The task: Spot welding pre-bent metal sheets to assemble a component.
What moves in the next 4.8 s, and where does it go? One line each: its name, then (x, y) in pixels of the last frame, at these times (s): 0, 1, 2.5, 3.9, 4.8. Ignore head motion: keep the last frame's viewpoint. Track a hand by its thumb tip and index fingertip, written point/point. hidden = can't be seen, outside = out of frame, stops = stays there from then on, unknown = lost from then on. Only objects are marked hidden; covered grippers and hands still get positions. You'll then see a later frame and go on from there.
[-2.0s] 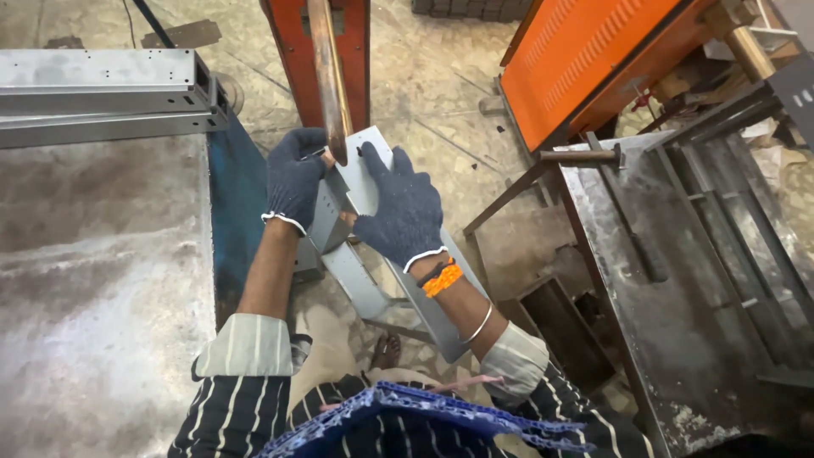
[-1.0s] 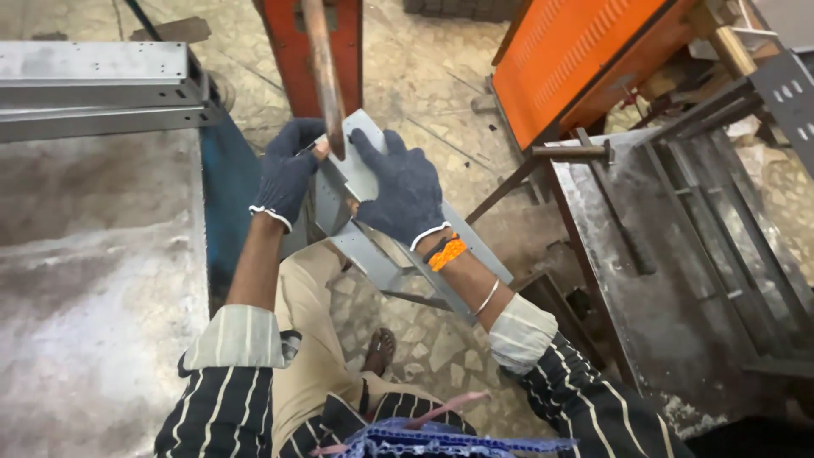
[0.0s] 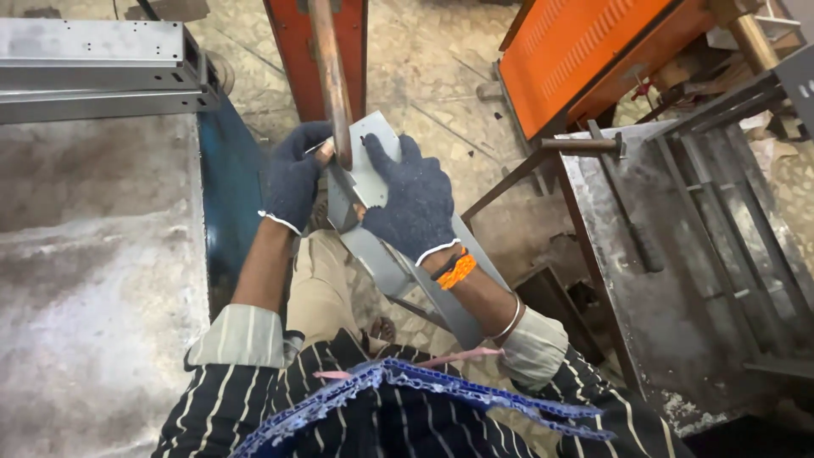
grey sheet-metal frame with vent slots: (407, 235) (401, 239) (400, 238) (413, 227) (420, 223)
left hand: (332, 145)/(333, 130) (334, 142)/(338, 131) (360, 173)/(317, 117) (360, 167)/(328, 141) (364, 171)/(328, 148)

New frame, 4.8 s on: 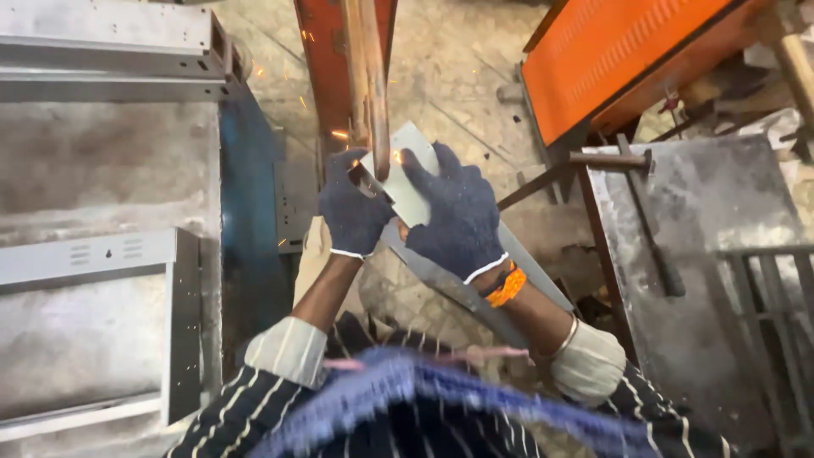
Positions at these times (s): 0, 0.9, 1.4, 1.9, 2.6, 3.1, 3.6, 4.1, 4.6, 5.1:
grey sheet-metal frame with vent slots: (452, 242) (446, 228) (480, 205) (481, 196) (464, 223) (435, 252) (467, 306) (492, 290) (474, 295) (385, 286)
small flat metal strips: hidden hidden hidden hidden hidden hidden (370, 241) (359, 189) (369, 207) (456, 225)
left hand: (396, 180)/(362, 153) (391, 192)/(357, 134) (416, 192)/(366, 156) (417, 196)/(366, 159) (419, 198)/(371, 154) (400, 217)/(375, 160) (383, 249)/(385, 216) (349, 203)/(353, 209) (362, 224)/(363, 237) (446, 243)/(438, 247)
right hand: (404, 226)/(405, 152) (398, 207)/(399, 133) (430, 205)/(410, 142) (431, 208)/(403, 145) (421, 220)/(417, 147) (402, 232)/(424, 154) (419, 292)/(422, 221) (478, 318)/(525, 220) (596, 320)/(642, 220) (451, 293)/(454, 272)

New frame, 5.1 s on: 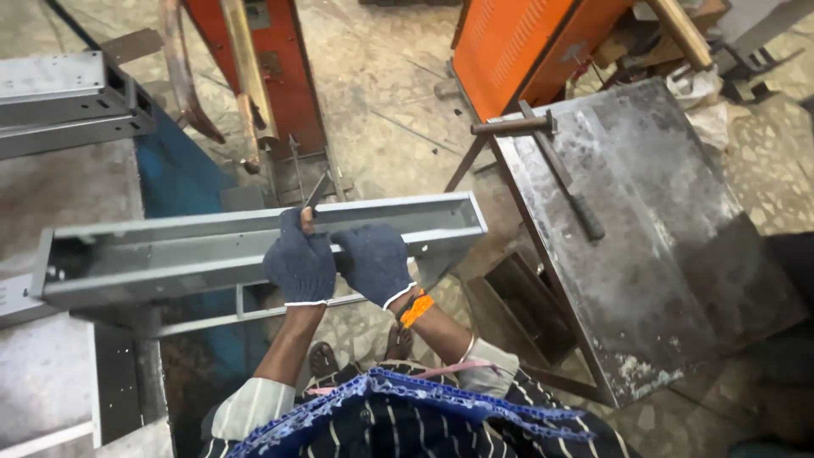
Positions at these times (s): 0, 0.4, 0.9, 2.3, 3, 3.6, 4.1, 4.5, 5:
grey sheet-metal frame with vent slots: (261, 261) (287, 243) (302, 249) (210, 285) (213, 227) (200, 226) (185, 213) (203, 213) (205, 213)
small flat metal strips: (315, 193) (244, 189) (156, 183) (179, 183) (177, 116) (191, 146) (265, 171) (281, 129) (280, 134)
left hand: (306, 210)/(307, 218) (207, 210)/(203, 197) (133, 198)/(154, 205) (161, 195)/(183, 218) (160, 124)/(180, 146) (162, 152)/(175, 170) (192, 167)/(171, 119) (205, 151)/(180, 115) (207, 152)/(186, 117)
right hand: (336, 260)/(334, 240) (349, 252)/(360, 232) (388, 255)/(401, 237) (272, 216)/(269, 182) (247, 187)/(255, 116) (242, 197)/(259, 120) (258, 171)/(256, 159) (283, 129)/(281, 121) (287, 137)/(279, 122)

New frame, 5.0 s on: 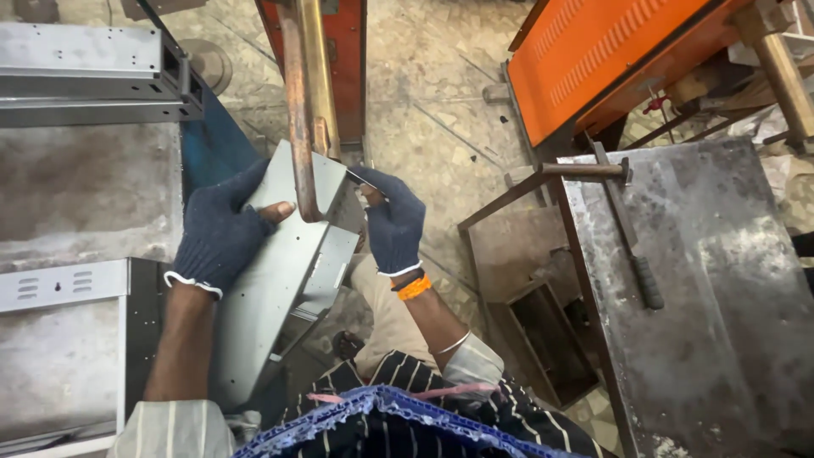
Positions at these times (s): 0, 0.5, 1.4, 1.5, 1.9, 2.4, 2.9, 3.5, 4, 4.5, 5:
grey sheet-metal frame with vent slots: (277, 274) (274, 273) (279, 278) (276, 282) (272, 284) (269, 288) (269, 288) (272, 286) (270, 285) (263, 286) (270, 276)
small flat metal strips: (364, 183) (354, 172) hidden hidden hidden (338, 183) (346, 189) (349, 189) (349, 188) hidden hidden
left hand: (288, 206)/(266, 159) (291, 208)/(268, 163) (285, 205)/(271, 169) (283, 211)/(269, 172) (279, 212)/(266, 177) (276, 218)/(251, 184) (278, 218)/(264, 184) (283, 216)/(271, 184) (283, 218)/(268, 182) (275, 219)/(261, 180) (280, 204)/(271, 172)
right hand: (370, 188)/(364, 171) (351, 163)/(335, 153) (306, 214)/(340, 166) (306, 213)/(337, 168) (305, 219)/(333, 173) (315, 232)/(332, 169) (337, 191)/(327, 173) (346, 192)/(335, 175) (344, 193)/(333, 174) (309, 229)/(333, 179) (310, 223)/(340, 167)

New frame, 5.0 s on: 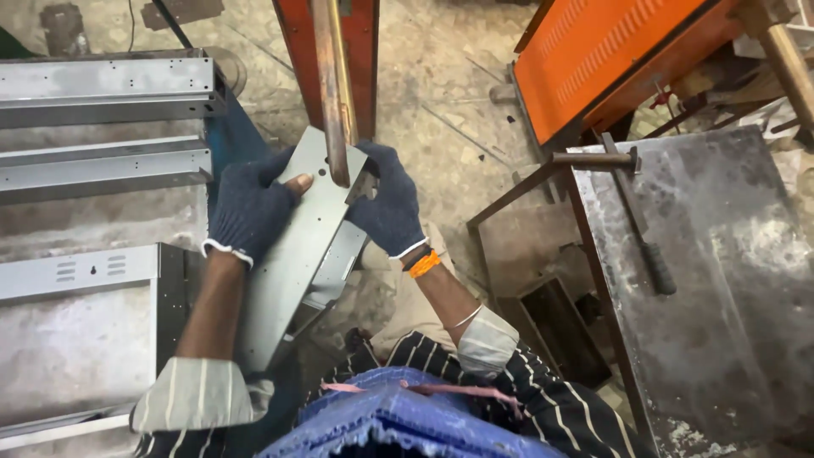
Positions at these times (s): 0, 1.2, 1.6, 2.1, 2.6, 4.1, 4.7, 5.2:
grey sheet-metal frame with vent slots: (295, 248) (235, 259) (264, 282) (346, 382) (382, 351) outside outside outside
small flat metal strips: hidden hidden hidden (421, 213) (458, 257) (659, 170) (684, 177) (681, 224)
left hand: (305, 179)/(296, 149) (295, 175)/(285, 167) (294, 174)/(289, 192) (365, 241)/(344, 200) (461, 269)/(448, 278) (667, 175)/(657, 187) (690, 185)/(676, 197) (706, 224)/(683, 236)
right hand: (332, 198)/(360, 145) (344, 229)/(357, 175) (369, 204)/(366, 176) (443, 218)/(436, 204) (504, 351)/(489, 312) outside outside outside

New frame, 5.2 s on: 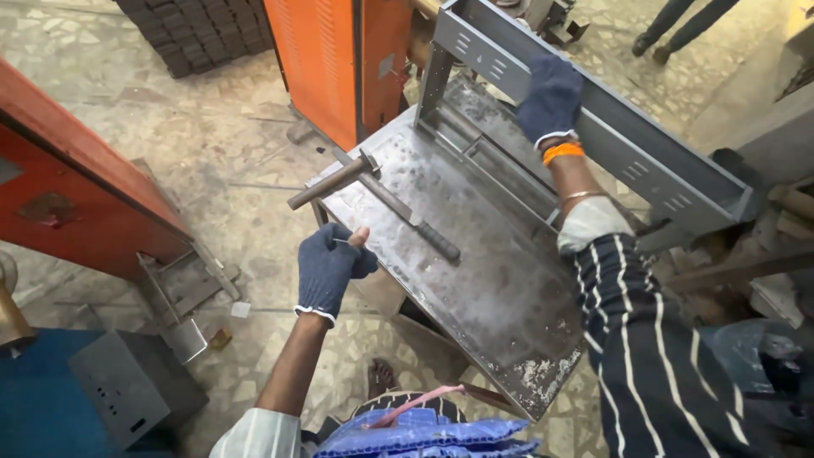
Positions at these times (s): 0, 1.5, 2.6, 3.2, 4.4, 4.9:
grey sheet-metal frame with vent slots: (560, 153) (512, 168) stops
grey sheet-metal frame with vent slots: hidden outside outside (246, 373) (106, 430) outside
small flat metal strips: (346, 242) hidden hidden (189, 376) outside outside
left hand: (365, 230)/(358, 250) outside (202, 352)/(186, 368) (207, 359)/(211, 364) (63, 457)/(79, 443) outside
right hand: (528, 91)/(530, 70) outside (227, 334)/(219, 340) (199, 332)/(185, 322) (38, 408)/(43, 383) outside

